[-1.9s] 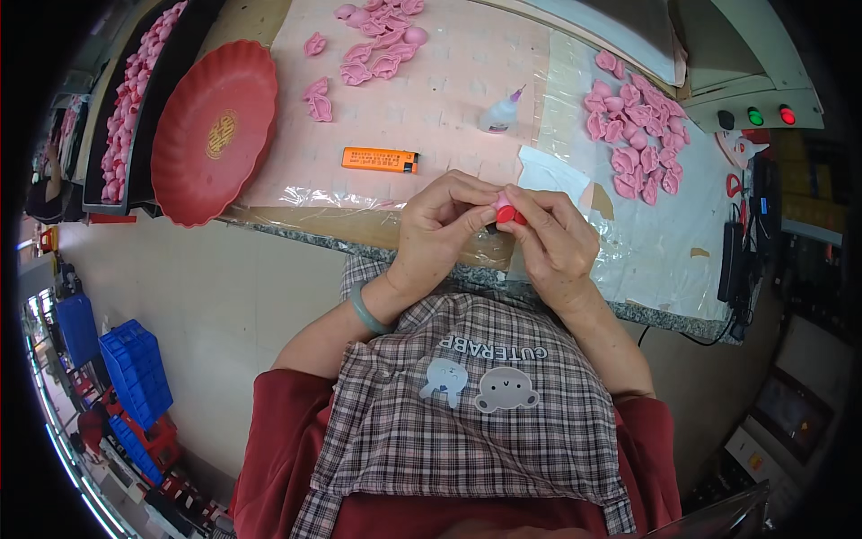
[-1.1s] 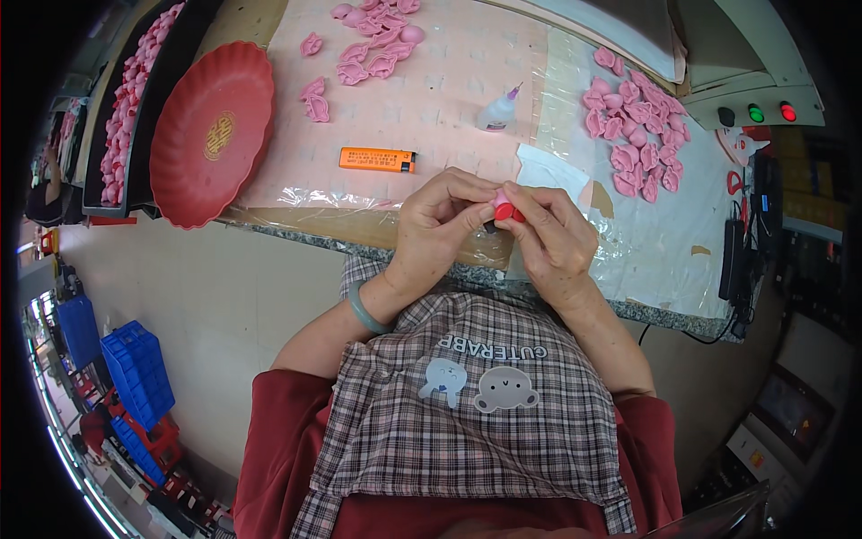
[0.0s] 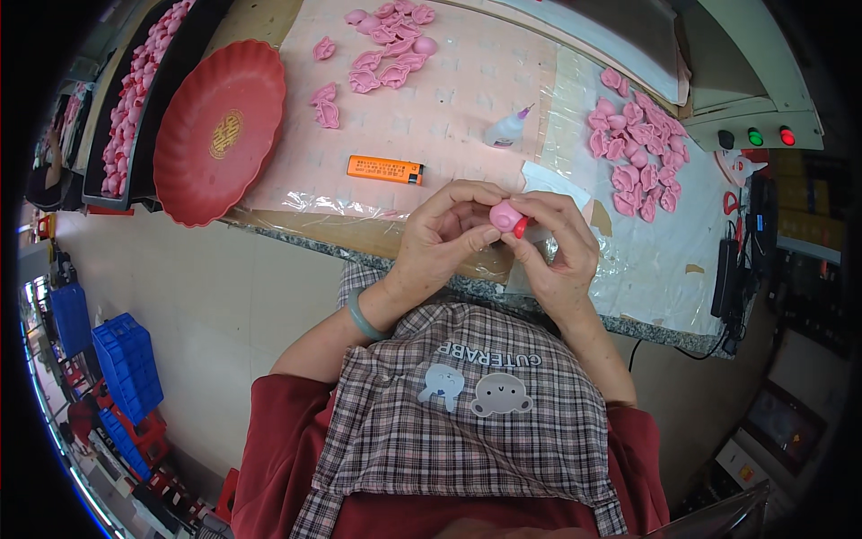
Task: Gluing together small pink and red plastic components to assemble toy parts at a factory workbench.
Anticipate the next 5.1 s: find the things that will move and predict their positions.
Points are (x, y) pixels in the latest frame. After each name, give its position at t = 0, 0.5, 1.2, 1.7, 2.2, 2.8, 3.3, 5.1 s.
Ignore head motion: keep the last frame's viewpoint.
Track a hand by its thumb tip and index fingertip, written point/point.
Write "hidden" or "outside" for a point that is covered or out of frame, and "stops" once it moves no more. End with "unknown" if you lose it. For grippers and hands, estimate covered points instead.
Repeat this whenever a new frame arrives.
left hand: (497, 233)/(498, 195) (496, 232)/(502, 199) (499, 230)/(503, 209) (494, 227)/(505, 198) (498, 229)/(505, 213) (498, 228)/(503, 216) unknown

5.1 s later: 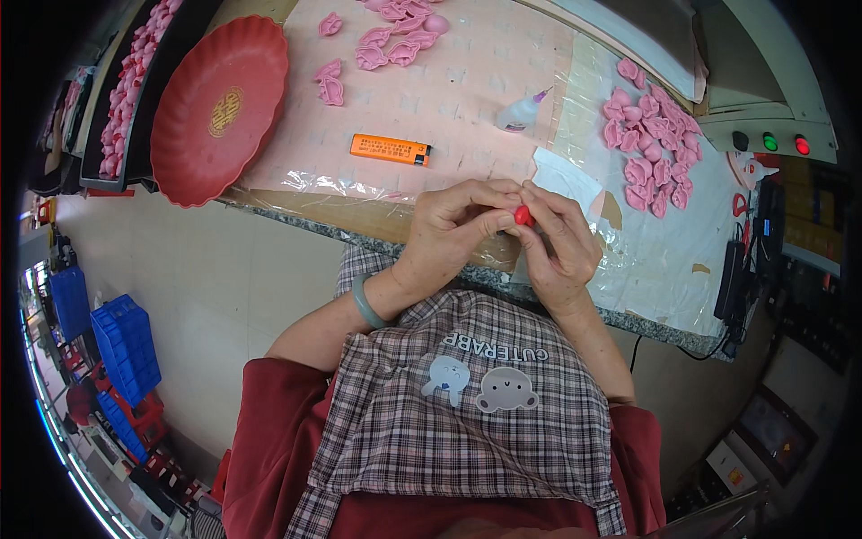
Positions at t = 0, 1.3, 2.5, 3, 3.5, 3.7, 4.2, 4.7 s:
pink toy figure with red feet: (520, 214) (492, 187) (494, 189) (488, 178) (504, 194) (508, 198) (502, 200) (498, 190)
white tissue: (566, 177) (566, 177) (566, 177) (561, 191) (543, 193) (538, 210) (526, 209) (568, 196)
right hand: (516, 220)/(525, 188) (511, 205)/(515, 172) (527, 195)/(528, 187) (586, 196)/(594, 181) (560, 210)/(568, 203) (536, 212)/(543, 207) (524, 201)/(533, 196) (566, 190)/(573, 183)

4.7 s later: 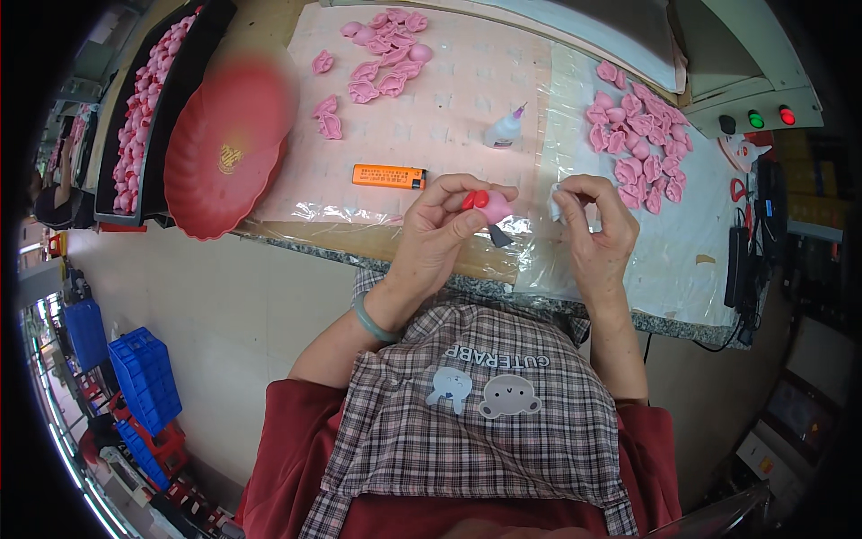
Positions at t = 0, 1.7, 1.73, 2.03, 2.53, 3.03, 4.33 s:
pink toy figure with red feet: (489, 205) (251, 147) (252, 148) (244, 133) stops
white tissue: (556, 203) (533, 211) (533, 209) (537, 203) stops
pink plastic half shell: (330, 127) (330, 127) (330, 127) (341, 133) (360, 145) (383, 159) (475, 219)
red plastic feet piece: hidden outside outside outside outside outside (480, 224)
left hand: (483, 214)/(486, 185) (255, 148)/(252, 132) (258, 148)/(257, 132) (320, 137)/(333, 107) (329, 145)/(344, 124) (390, 166)/(387, 135) (481, 238)/(490, 191)
right hand: (556, 197)/(562, 190) (554, 196)/(554, 168) (558, 193)/(557, 166) (587, 158)/(581, 136) (565, 15)/(558, 1) outside (491, 232)/(486, 212)

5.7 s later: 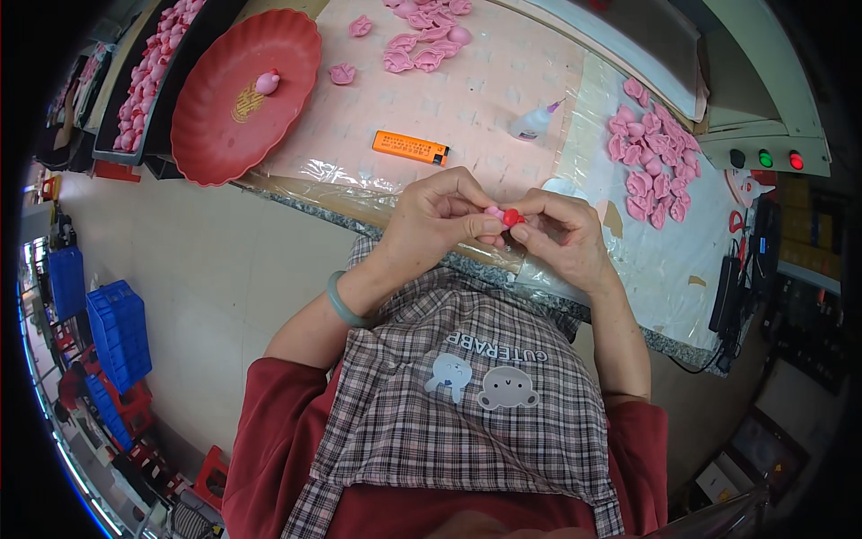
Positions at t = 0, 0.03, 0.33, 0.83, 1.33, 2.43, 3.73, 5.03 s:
pink plastic half shell: (494, 214) (494, 215) (492, 207) (492, 202) (505, 199) (492, 180) (522, 190) (524, 190)
red plastic feet piece: (512, 218) (512, 218) (511, 209) (512, 205) (506, 214) (493, 194) (517, 202) (518, 203)
glue bottle with pink nozzle: (532, 124) (532, 124) (532, 124) (532, 124) (532, 124) (532, 124) (606, 196) (587, 210)
left hand: (495, 221)/(488, 211) (496, 221)/(488, 211) (492, 211)/(485, 205) (490, 206)/(489, 195) (492, 223)/(499, 168) (479, 205)/(484, 160) (507, 209)/(520, 172) (509, 212)/(521, 173)
right hand: (509, 233)/(503, 210) (508, 232)/(502, 209) (501, 223)/(504, 205) (504, 213)/(508, 193) (507, 226)/(520, 190) (564, 156)/(583, 117) (594, 206)/(613, 158) (585, 213)/(616, 166)

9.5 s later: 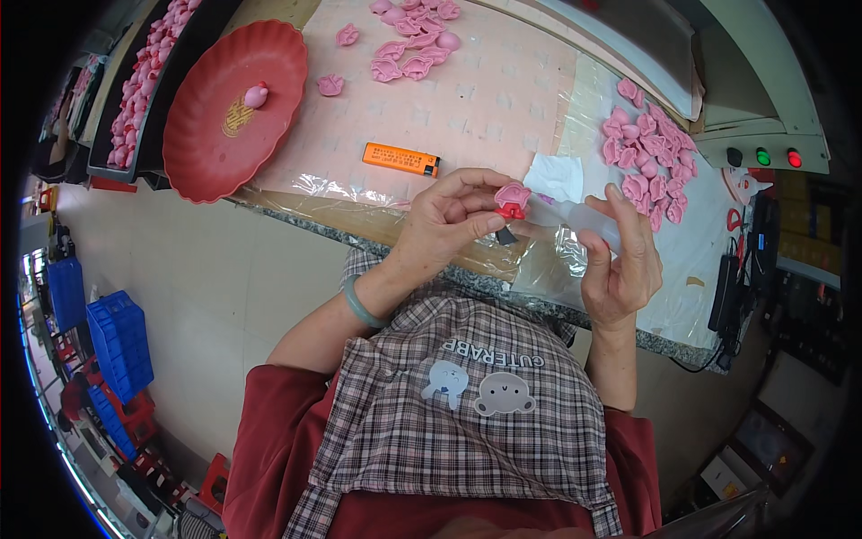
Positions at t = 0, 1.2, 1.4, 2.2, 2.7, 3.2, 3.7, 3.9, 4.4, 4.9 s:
glue bottle with pink nozzle: (586, 222) (587, 223) (586, 225) (591, 220) (584, 227) (595, 224) (584, 225) (594, 219) (524, 123) (504, 121)
right hand: (578, 226)/(610, 185) (581, 226)/(611, 185) (579, 226)/(607, 185) (577, 217)/(613, 177) (572, 229)/(601, 185) (589, 222)/(614, 182) (579, 222)/(600, 179) (586, 217)/(607, 175) (525, 138)/(530, 108) (640, 197)/(640, 183)

